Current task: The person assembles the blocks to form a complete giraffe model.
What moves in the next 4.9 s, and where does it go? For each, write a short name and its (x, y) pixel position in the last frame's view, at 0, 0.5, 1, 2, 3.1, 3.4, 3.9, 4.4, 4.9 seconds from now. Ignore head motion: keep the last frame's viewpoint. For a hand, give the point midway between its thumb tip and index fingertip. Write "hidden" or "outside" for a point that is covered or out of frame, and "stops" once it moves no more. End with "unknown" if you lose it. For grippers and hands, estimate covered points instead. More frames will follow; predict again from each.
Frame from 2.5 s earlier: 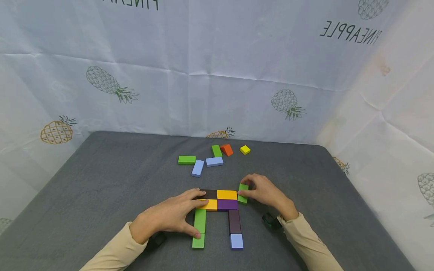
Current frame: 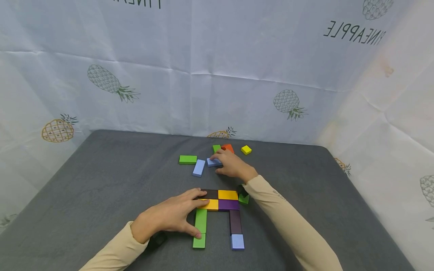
light blue rectangular block: (214, 163) (216, 167) (221, 165) (233, 167) (244, 173) (246, 175) (247, 177) stops
right hand: (212, 167) (212, 170) (217, 167) (229, 168) (239, 170) (240, 170) (243, 173) (243, 175) (243, 181)

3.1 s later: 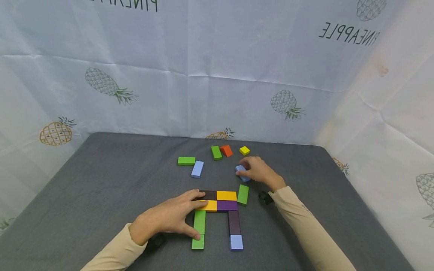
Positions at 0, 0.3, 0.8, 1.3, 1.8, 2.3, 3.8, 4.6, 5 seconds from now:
right hand: (238, 171) (238, 171) (241, 174) (242, 175) (241, 182) (240, 183) (227, 174) (206, 175) (199, 176)

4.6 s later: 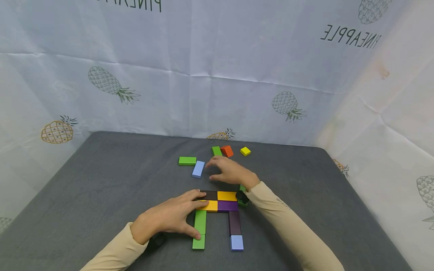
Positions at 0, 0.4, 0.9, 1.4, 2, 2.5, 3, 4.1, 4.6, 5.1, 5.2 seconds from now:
light blue rectangular block: (198, 169) (198, 169) (198, 171) (202, 174) (204, 176) (215, 170) (226, 165) (238, 161) (242, 160) (245, 161) (246, 162)
right hand: (207, 175) (200, 176) (195, 177) (198, 178) (201, 180) (211, 173) (222, 167) (234, 160) (239, 160) (242, 160) (243, 161)

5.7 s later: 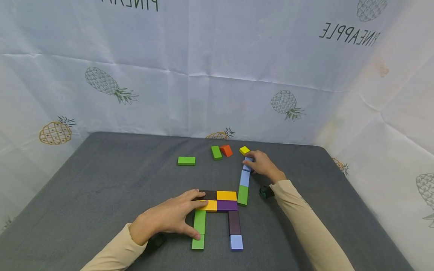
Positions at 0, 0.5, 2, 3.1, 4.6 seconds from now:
right hand: (245, 161) (244, 162) (224, 157) (213, 162) (219, 158)

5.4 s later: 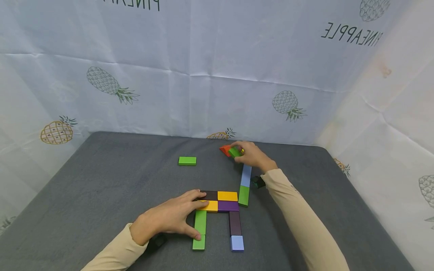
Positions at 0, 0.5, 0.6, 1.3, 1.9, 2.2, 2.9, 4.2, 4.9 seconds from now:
green rectangular block: (235, 153) (243, 148) (245, 148) (254, 148) (255, 152) (252, 152) (249, 152) hidden (249, 154)
right hand: (232, 154) (241, 149) (242, 149) (253, 148) (254, 152) (253, 151) (249, 151) (240, 150) (249, 144)

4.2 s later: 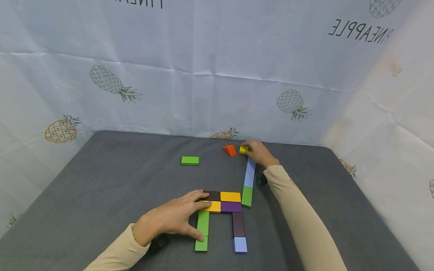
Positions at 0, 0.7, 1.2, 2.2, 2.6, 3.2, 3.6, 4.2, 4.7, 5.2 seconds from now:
small yellow cube: (243, 151) (252, 145) stops
right hand: (244, 150) (253, 144) (256, 144) (256, 146) (256, 146) (249, 144) (241, 143) (229, 149) stops

